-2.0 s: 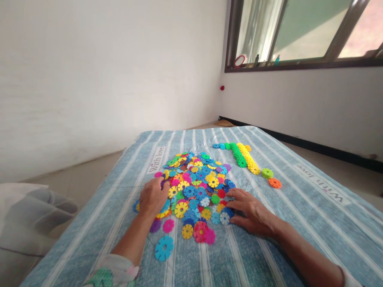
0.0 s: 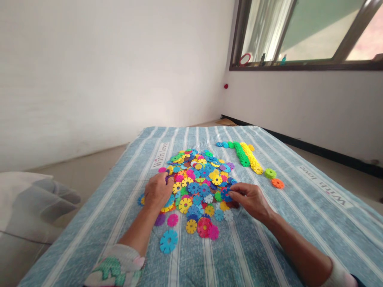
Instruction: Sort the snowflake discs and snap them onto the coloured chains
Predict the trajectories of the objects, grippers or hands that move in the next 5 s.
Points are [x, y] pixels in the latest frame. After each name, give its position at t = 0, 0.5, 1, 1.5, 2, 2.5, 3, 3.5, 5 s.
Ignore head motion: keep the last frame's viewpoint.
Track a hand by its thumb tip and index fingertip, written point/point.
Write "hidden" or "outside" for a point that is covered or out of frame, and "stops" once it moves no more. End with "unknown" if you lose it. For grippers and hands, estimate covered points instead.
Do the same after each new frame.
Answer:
dark blue snowflake disc: [227, 195] [207, 192] [206, 191] [206, 193] [220, 218] [218, 219] [222, 158] [218, 145] [219, 146]
right hand: [228, 193]/[229, 197] [210, 183]/[211, 186] [205, 195]/[211, 194] [206, 195]/[209, 194] [223, 219]/[227, 220] [222, 218]/[225, 225] [224, 157]/[226, 163] [218, 144]/[220, 148] [226, 153]/[225, 155]

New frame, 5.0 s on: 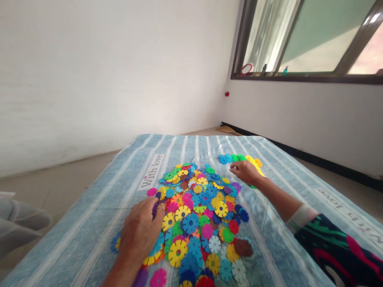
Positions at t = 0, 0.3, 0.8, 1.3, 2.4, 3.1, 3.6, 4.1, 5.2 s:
green snowflake disc: [227, 235] [227, 235] [227, 235] [227, 235] [227, 235] [216, 229] [207, 225] [228, 236] [226, 233]
left hand: [160, 206]/[158, 200] [160, 205]/[158, 198] [160, 205]/[159, 198] [162, 207]/[162, 203] [164, 208]/[166, 207] stops
right hand: [232, 169]/[231, 171] [241, 205]/[240, 211] [246, 228]/[243, 235] [247, 229]/[243, 234] [247, 228]/[243, 233] [213, 219]/[210, 216] [209, 225]/[206, 221] [231, 223]/[235, 233] [228, 239]/[226, 234]

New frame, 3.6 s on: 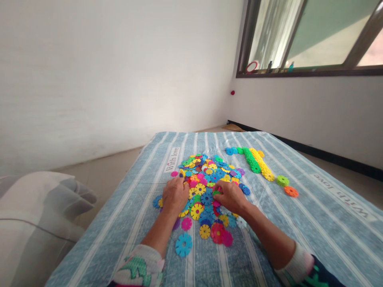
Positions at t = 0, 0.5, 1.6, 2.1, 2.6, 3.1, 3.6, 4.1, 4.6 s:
green snowflake disc: [217, 194] [232, 200] [231, 200] [236, 222] [237, 229] [236, 229] [236, 232] hidden hidden
right hand: [217, 195]/[215, 193] [234, 193]/[237, 199] [232, 204]/[231, 202] [240, 228]/[237, 223] [244, 233]/[237, 227] [243, 232]/[236, 230] [240, 229]/[238, 230] stops

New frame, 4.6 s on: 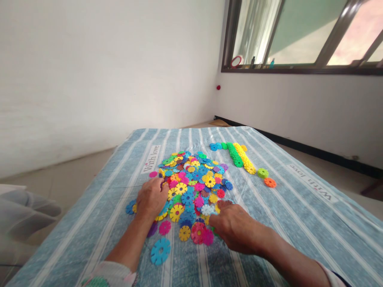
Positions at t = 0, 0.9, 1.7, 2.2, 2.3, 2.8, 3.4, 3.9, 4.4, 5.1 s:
left hand: [164, 184]/[164, 183] [164, 185]/[164, 184] [163, 187]/[163, 185] [163, 186]/[164, 185] [164, 185]/[164, 186] [165, 186]/[166, 186] [169, 187]/[171, 190] [177, 188]/[179, 196] [183, 187]/[179, 197] [175, 182]/[174, 194]
right hand: [219, 228]/[217, 230] [228, 146]/[227, 147] [228, 144]/[224, 144] [223, 154]/[223, 157] [220, 163]/[221, 168] [199, 214]/[196, 208] [187, 243]/[187, 243] [199, 216]/[197, 218] stops

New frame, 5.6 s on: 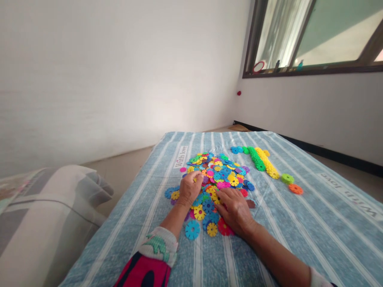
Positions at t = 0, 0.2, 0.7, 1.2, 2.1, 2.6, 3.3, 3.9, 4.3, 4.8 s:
yellow snowflake disc: [233, 181] [233, 181] [233, 180] [237, 182] [234, 181] [238, 183] [237, 186] [236, 184] [263, 183] [267, 188]
left hand: [201, 175]/[204, 175] [206, 177]/[207, 178] [211, 186]/[211, 181] [209, 184]/[210, 181] [208, 184]/[210, 181] [209, 183]/[210, 181] [209, 184]/[210, 181] [208, 183]/[210, 180] [208, 181]/[209, 179] [207, 181]/[208, 178]
right hand: [217, 203]/[215, 197] [218, 201]/[215, 196] [234, 184]/[232, 174] [237, 185]/[234, 173] [234, 185]/[231, 174] [237, 186]/[233, 174] [236, 187]/[233, 177] [237, 187]/[233, 177] [263, 186]/[259, 177] [270, 185]/[263, 183]

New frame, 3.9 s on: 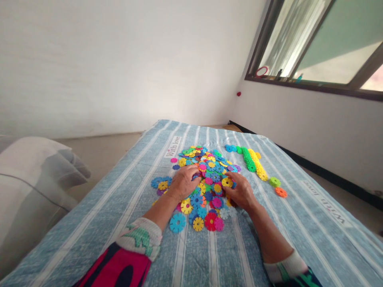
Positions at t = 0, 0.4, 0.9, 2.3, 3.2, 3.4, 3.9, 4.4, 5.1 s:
yellow snowflake disc: [227, 183] [253, 184] [255, 189] [263, 177] [263, 177] [263, 177] [264, 177] [265, 180] [265, 180]
right hand: [226, 185]/[224, 175] [251, 187]/[249, 178] [258, 187]/[251, 185] [266, 178]/[260, 170] [267, 179]/[258, 174] [267, 178]/[257, 175] [267, 180]/[259, 175] [213, 189]/[210, 187] [201, 189]/[199, 189]

